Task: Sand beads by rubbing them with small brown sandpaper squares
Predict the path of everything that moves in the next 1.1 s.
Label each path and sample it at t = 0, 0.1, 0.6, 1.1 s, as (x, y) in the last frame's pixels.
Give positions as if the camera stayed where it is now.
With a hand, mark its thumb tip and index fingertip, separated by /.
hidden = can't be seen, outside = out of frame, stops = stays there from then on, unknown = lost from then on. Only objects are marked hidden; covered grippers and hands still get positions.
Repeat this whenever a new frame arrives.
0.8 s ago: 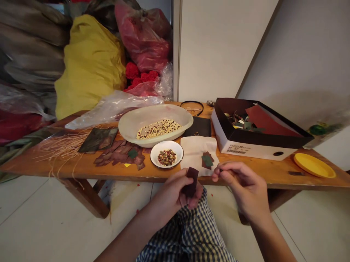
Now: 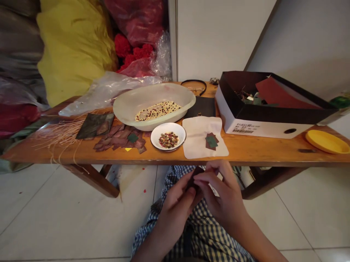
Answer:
small brown sandpaper square: (196, 178) (196, 179) (195, 184) (193, 189)
left hand: (197, 187)/(199, 170) (197, 189)/(199, 171) (197, 193)/(199, 174) (195, 196)/(198, 180)
right hand: (205, 179)/(198, 182) (204, 180)/(198, 183) (202, 184)/(197, 189) (201, 185)/(197, 192)

